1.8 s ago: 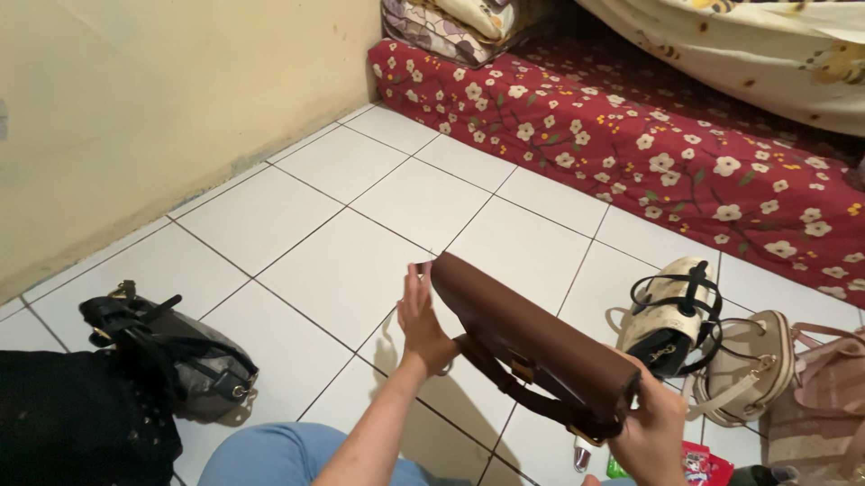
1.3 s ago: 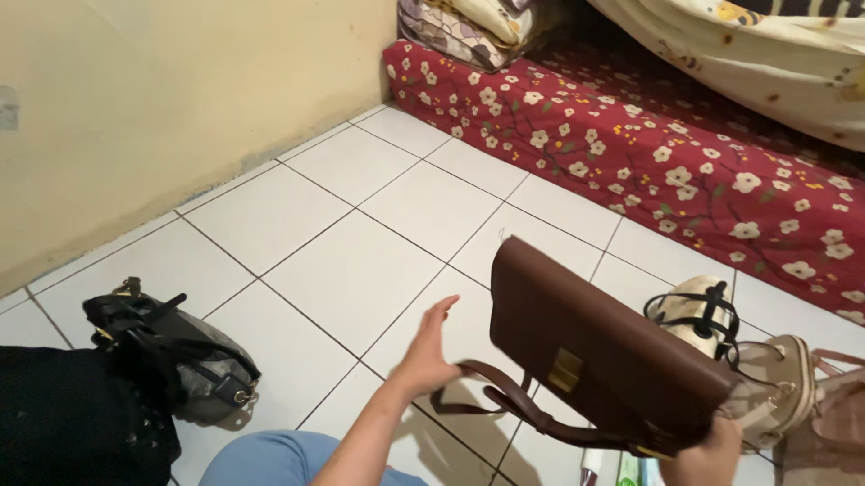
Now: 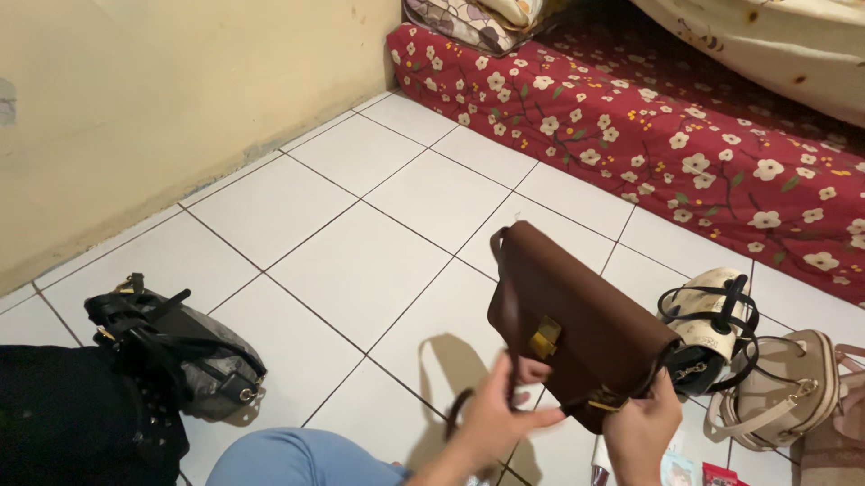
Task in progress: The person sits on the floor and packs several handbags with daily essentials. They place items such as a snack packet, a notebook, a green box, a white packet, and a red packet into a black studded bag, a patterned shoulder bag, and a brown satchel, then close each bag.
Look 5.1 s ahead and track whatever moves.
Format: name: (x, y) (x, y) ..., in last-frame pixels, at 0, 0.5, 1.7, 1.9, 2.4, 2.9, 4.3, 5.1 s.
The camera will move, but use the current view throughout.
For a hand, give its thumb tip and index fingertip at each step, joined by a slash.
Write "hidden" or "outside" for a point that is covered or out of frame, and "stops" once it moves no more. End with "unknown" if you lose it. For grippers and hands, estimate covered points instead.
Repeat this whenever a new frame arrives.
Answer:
brown leather satchel: (578, 324) (585, 325) (619, 308) (594, 314) (591, 313) (589, 316) (498, 444) (480, 385)
left hand: (551, 412)/(537, 370) (538, 463)/(527, 455) (484, 414)/(482, 371) (462, 327)/(475, 333) (547, 424)/(536, 373) (545, 456)/(548, 426) (461, 402)/(452, 387) (463, 362)/(473, 332)
right hand: (607, 375)/(632, 346) (623, 374)/(632, 356) (636, 376)/(645, 359) (624, 376)/(637, 361) (604, 371)/(622, 368) (607, 378)/(625, 368) (590, 417)/(583, 392) (520, 403)/(530, 384)

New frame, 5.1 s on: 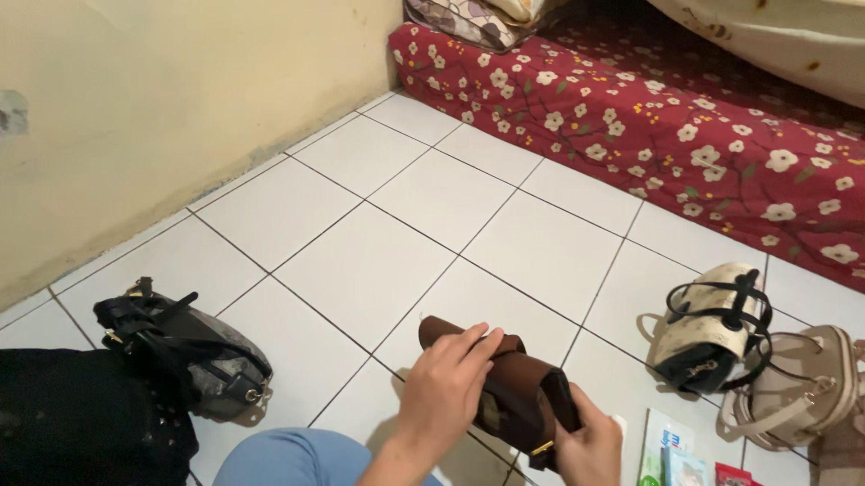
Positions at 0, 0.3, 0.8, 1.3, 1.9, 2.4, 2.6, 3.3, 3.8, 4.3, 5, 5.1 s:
brown leather satchel: (503, 385) (453, 346) (289, 290) (219, 306) (212, 306) (203, 310) (195, 306) (193, 308) (201, 307) (201, 311) (207, 304) (208, 304)
left hand: (487, 363)/(496, 332) (433, 353)/(434, 316) (323, 305)/(269, 289) (250, 330)/(201, 318) (253, 320)/(205, 317) (216, 334)/(217, 322) (216, 324)/(179, 311) (234, 331)/(179, 318) (250, 323)/(187, 325) (241, 323)/(183, 333) (248, 316)/(181, 307) (250, 317)/(186, 308)
right hand: (542, 402)/(551, 383) (491, 374)/(498, 358) (332, 329)/(342, 311) (263, 337)/(266, 318) (264, 306)/(253, 279) (250, 315)/(242, 300) (229, 302)/(232, 298) (222, 311)/(192, 299) (210, 308)/(208, 300) (226, 310)/(215, 297) (237, 302)/(229, 277) (240, 299)/(236, 273)

